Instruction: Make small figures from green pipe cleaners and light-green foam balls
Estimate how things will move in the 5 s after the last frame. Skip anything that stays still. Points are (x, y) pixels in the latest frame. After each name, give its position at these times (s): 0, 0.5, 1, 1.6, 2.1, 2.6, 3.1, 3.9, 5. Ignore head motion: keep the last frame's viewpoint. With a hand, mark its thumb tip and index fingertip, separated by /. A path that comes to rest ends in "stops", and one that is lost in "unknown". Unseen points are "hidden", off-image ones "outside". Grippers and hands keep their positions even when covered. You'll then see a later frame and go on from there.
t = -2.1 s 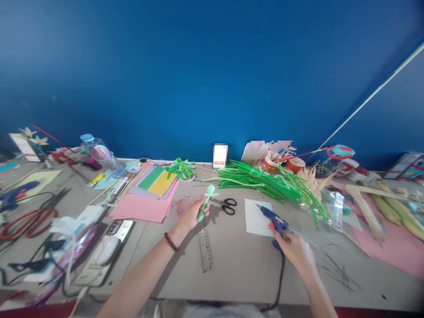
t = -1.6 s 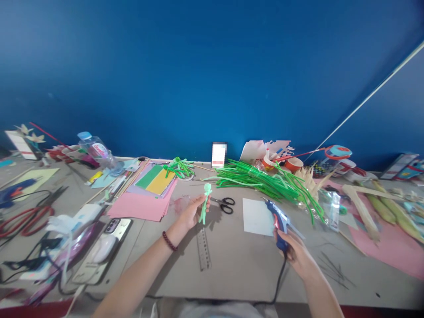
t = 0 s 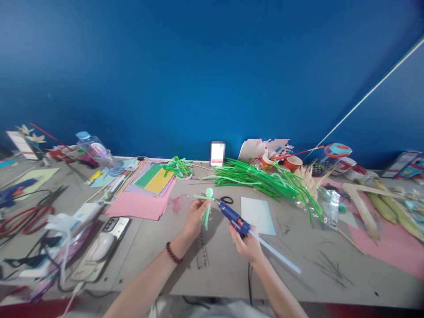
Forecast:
right hand: (230, 228)/(230, 231) (229, 229)/(233, 234) stops

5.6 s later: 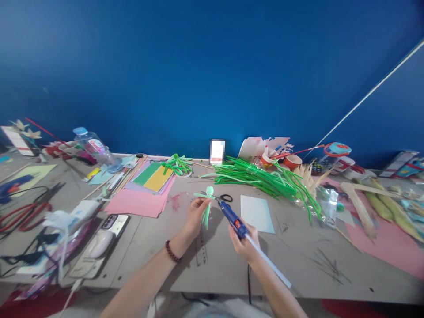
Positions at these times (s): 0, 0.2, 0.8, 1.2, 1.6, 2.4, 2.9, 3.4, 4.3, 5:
blue hot glue gun: (234, 222) (234, 222) (235, 220) (244, 214) (251, 212) (244, 215) (251, 215) (275, 221) (263, 214) (261, 219)
left hand: (211, 199)/(208, 204) (210, 199)/(208, 204) (210, 198)/(207, 204) (209, 198)/(209, 204) (211, 199)/(209, 204) (212, 200)/(209, 205) (206, 196)/(205, 200) (204, 196)/(204, 199) stops
right hand: (231, 227)/(234, 232) (230, 227)/(234, 233) (231, 227)/(232, 228) (239, 218)/(233, 218) (255, 209)/(244, 226) (245, 213)/(239, 227) (249, 216)/(244, 225) (265, 234)/(261, 220) (266, 223)/(270, 218) (231, 189)/(229, 188)

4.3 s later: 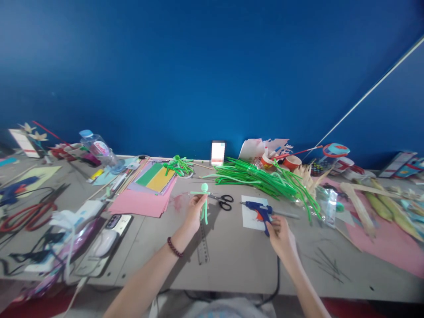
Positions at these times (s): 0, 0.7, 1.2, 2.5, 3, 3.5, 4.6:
long light-green pipe cleaner: hidden hidden (217, 177) (234, 246) (235, 247) (234, 248) (232, 252)
left hand: (208, 196)/(205, 200) (206, 196)/(204, 197) (205, 195)/(202, 196) (211, 201)/(207, 199) (213, 203)/(208, 199) (214, 206)/(214, 201) (213, 205)/(214, 203)
right hand: (267, 223)/(270, 218) (232, 189)/(230, 189) (211, 173)/(210, 174) (220, 203)/(221, 206) (221, 203)/(222, 207) (220, 204)/(222, 209) (218, 204)/(218, 205)

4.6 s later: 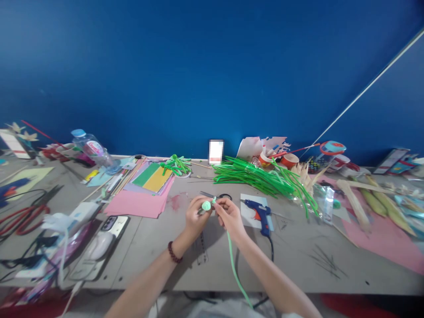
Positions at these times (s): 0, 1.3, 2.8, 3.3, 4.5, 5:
light-green pipe cleaner figure with foam ball head: (207, 205) (211, 196) stops
long light-green pipe cleaner: (231, 252) (233, 250) (252, 229) (252, 227) (254, 228) (253, 224)

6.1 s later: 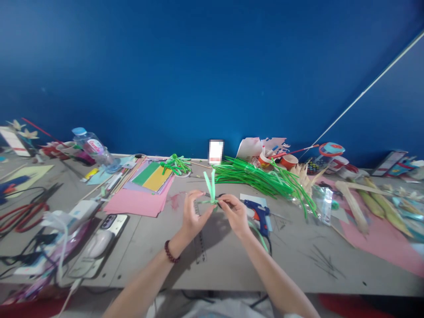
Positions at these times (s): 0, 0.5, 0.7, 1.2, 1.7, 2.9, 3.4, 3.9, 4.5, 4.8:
light-green pipe cleaner figure with foam ball head: (213, 193) (208, 204) (211, 207) (207, 196) (210, 199) (214, 210) (211, 206) (208, 204) (212, 193) (211, 191)
long light-green pipe cleaner: (252, 225) (251, 219) (251, 217) (252, 218) (251, 217) (251, 209) (251, 210) (250, 207) (248, 209) (236, 220)
left hand: (212, 204)/(205, 195) (206, 202)/(209, 198) (206, 204)/(210, 200) (212, 204)/(212, 204) (211, 205)/(213, 205) (195, 194)/(209, 201) (213, 206)/(212, 204) (211, 205)/(209, 198) (210, 202)/(212, 193) (208, 198)/(208, 194)
right hand: (221, 201)/(218, 201) (221, 204)/(220, 201) (222, 205)/(219, 205) (221, 205)/(218, 203) (221, 206)/(218, 205) (225, 206)/(219, 205) (222, 205)/(218, 206) (224, 202)/(220, 202) (221, 208)/(213, 203) (219, 210)/(215, 204)

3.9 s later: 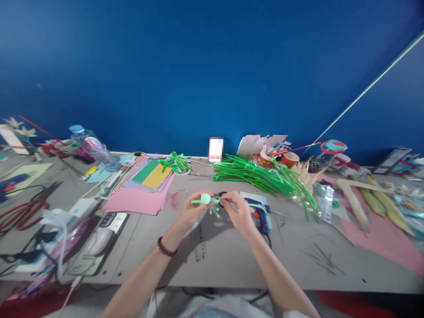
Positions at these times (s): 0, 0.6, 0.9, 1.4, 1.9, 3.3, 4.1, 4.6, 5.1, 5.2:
light-green pipe cleaner figure with foam ball head: (208, 202) (212, 192) (211, 190) (216, 198) (219, 193) (217, 195) (217, 198) stops
long light-green pipe cleaner: (250, 205) (248, 208) (236, 218) (188, 241) (190, 234) (192, 237) stops
left hand: (211, 203)/(209, 197) (210, 200)/(212, 191) (208, 196)/(208, 192) (213, 194)/(212, 188) (212, 191)/(209, 189) (212, 196)/(210, 194) (211, 196)/(210, 196) (213, 199)/(212, 195) (213, 197)/(213, 198) (213, 197)/(213, 199)
right hand: (224, 200)/(220, 201) (220, 206)/(213, 201) (219, 208)/(214, 202) (221, 195)/(219, 190) (217, 189)/(218, 188) (215, 192)/(215, 193) (215, 194)/(213, 195) (216, 194)/(215, 197) (215, 197)/(214, 194) (215, 198)/(214, 195)

